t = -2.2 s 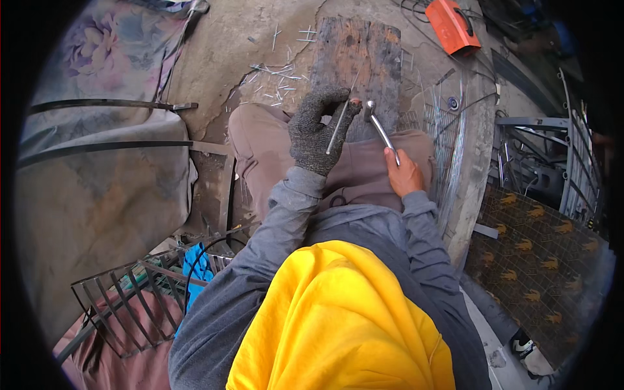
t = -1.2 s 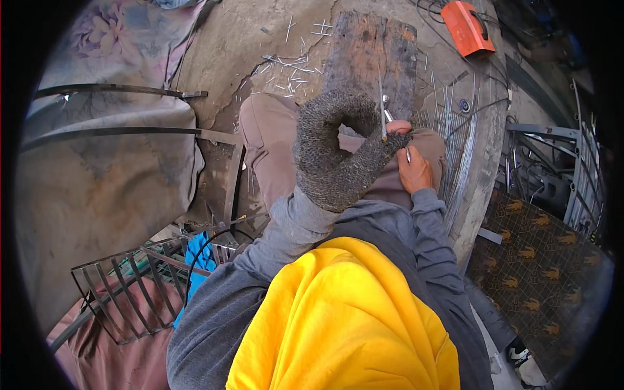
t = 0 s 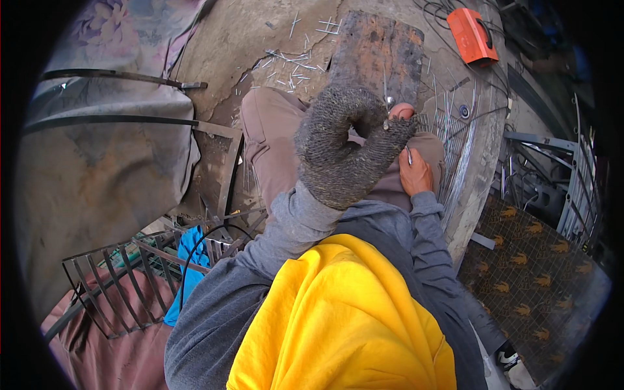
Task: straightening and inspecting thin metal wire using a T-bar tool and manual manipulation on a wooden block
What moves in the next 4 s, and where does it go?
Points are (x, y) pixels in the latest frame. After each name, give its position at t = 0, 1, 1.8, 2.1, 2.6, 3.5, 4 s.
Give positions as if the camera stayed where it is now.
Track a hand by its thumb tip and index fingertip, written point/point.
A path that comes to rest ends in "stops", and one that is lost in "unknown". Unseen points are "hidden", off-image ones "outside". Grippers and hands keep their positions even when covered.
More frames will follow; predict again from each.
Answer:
steel T-shaped hammer: (398, 127) hidden (397, 128) (397, 128) (409, 109) (386, 106) (382, 104)
thin metal wire: (385, 93) (307, 65) (354, 84) stops
left hand: (394, 125)/(375, 110) (281, 66)/(277, 67) (321, 74)/(323, 78) (321, 77)/(321, 82) (322, 81)/(321, 86) stops

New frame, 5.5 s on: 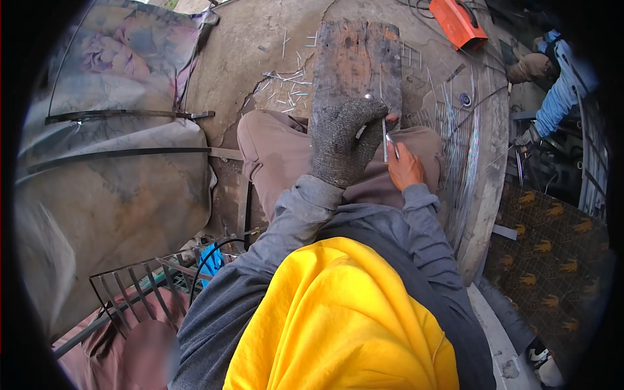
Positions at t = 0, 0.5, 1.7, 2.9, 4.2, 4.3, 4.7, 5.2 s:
steel T-shaped hammer: (384, 131) (384, 132) (383, 125) (359, 113) (376, 139) (375, 139) (376, 132) (376, 131)
thin metal wire: (383, 115) (383, 95) (342, 99) (340, 100) (333, 85) (331, 83) (316, 82) (355, 93)
left hand: (387, 127)/(382, 111) (386, 98)/(372, 86) (307, 96)/(306, 98) (310, 96)/(311, 99) (298, 87)/(299, 89) (298, 88)/(299, 90) (320, 87)/(312, 84) (363, 101)/(349, 91)
right hand: (387, 145)/(395, 154) (388, 144)/(396, 156) (389, 146)/(399, 158) (365, 132)/(376, 141) (384, 156)/(392, 163) (383, 157)/(391, 165) (384, 152)/(390, 161) (384, 149)/(390, 160)

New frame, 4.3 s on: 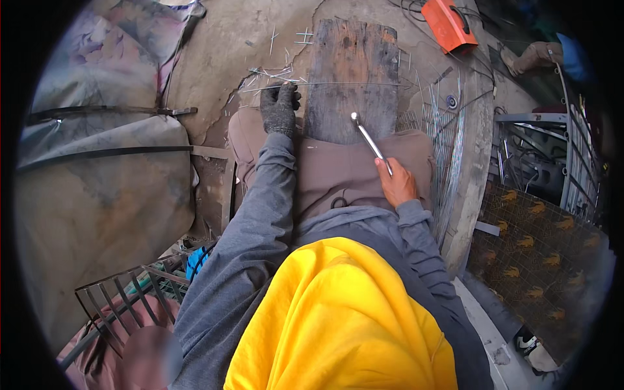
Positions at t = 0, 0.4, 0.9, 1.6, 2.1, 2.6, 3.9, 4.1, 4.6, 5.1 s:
steel T-shaped hammer: (370, 140) (371, 134) (371, 132) (373, 134) (371, 131) (360, 105) (360, 131) (360, 129) (364, 139) (377, 145)
thin metal wire: (327, 83) (323, 83) (368, 98) (326, 65) (337, 102) (336, 102) (307, 71) (347, 96) (371, 99) (390, 144)
left hand: (292, 86)/(292, 88) (326, 88)/(318, 84) (374, 107)/(362, 96) (314, 65)/(303, 61) (302, 96)/(303, 101) (305, 98)/(303, 104) (294, 77)/(288, 76) (349, 102)/(342, 90) (372, 108)/(367, 93) (394, 207)/(399, 194)
right hand: (378, 159)/(384, 166) (379, 154)/(383, 163) (379, 152)/(382, 161) (380, 151)/(384, 162) (380, 151)/(386, 162) (368, 130)/(374, 133) (369, 151)/(378, 158) (369, 148)/(377, 156) (366, 149)/(372, 148) (397, 162)/(384, 159)

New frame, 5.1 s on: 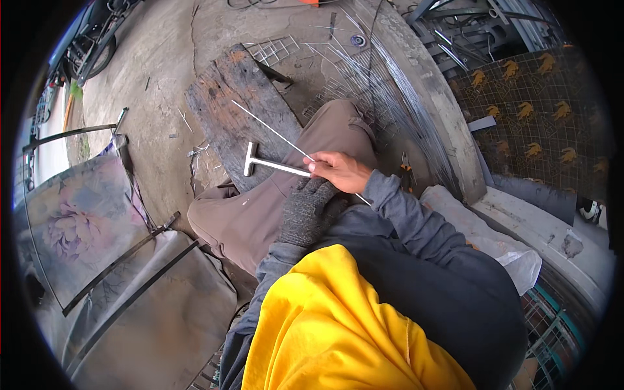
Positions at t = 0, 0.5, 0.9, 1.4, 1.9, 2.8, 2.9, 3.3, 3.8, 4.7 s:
steel T-shaped hammer: (280, 167) (283, 164) (277, 165) (258, 172) (259, 163) (278, 149) (275, 151) (241, 172) (257, 166) (277, 165)
thin metal wire: (297, 149) (400, 128) hidden hidden hidden hidden hidden hidden hidden hidden
thin metal wire: hidden hidden hidden hidden hidden (247, 218) (249, 217) (234, 212) (187, 196) (230, 193)
left hand: (338, 203)/(334, 187) (335, 186)/(332, 180) (337, 185)/(332, 178) (247, 185)/(243, 181) (253, 235)/(255, 237) (261, 223)/(262, 227) (262, 219)/(262, 222) (245, 219)/(242, 218) (198, 226)/(205, 212) (237, 203)/(245, 190)
right hand: (312, 161)/(307, 163) (400, 148)/(401, 149) (442, 122)/(450, 120) (312, 142)/(312, 133) (310, 167)/(312, 146) (325, 163)/(318, 146) (324, 164)/(319, 147) (298, 171)/(301, 149) (296, 170)/(299, 155) (306, 173)/(308, 156)

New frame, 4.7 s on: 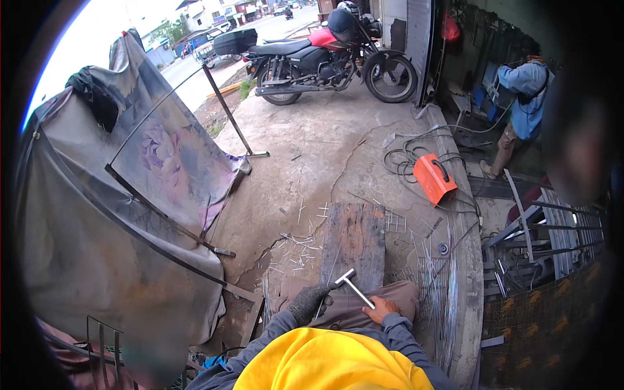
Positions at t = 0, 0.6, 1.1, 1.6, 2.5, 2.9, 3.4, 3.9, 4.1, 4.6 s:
thin metal wire: (329, 282) hidden hidden hidden hidden hidden (306, 253) (313, 247) (317, 247) (311, 251)
left hand: (329, 290)/(337, 288) (309, 291)/(309, 290) (298, 288)/(296, 292) (295, 288)/(297, 292) (293, 291)/(293, 295) (291, 276)/(287, 285) (294, 263)/(285, 274) (289, 255)/(281, 265) stops
right hand: (364, 309)/(371, 302) (362, 305)/(369, 297) (362, 303)/(369, 296) (376, 303)/(377, 298) (373, 303)/(373, 301) (368, 301)/(371, 301) (365, 301)/(368, 302) stops

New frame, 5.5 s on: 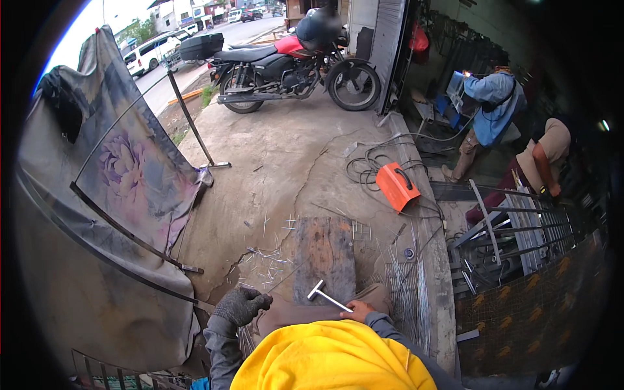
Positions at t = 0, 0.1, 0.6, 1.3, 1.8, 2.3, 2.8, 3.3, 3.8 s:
thin metal wire: (278, 285) (276, 287) (274, 294) (269, 283) (278, 287) (269, 292) (271, 299) (272, 277) (272, 273)
left hand: (268, 299)/(264, 306) (269, 301)/(265, 308) (268, 307)/(267, 314) (270, 292)/(263, 300) (279, 300)/(270, 303) (267, 304)/(263, 309) (271, 311)/(265, 316) (263, 287)/(256, 296) (255, 281)/(254, 293)
right hand: (340, 315)/(347, 307) (341, 315)/(348, 307) (343, 314)/(350, 308) (473, 307)/(473, 269) unknown

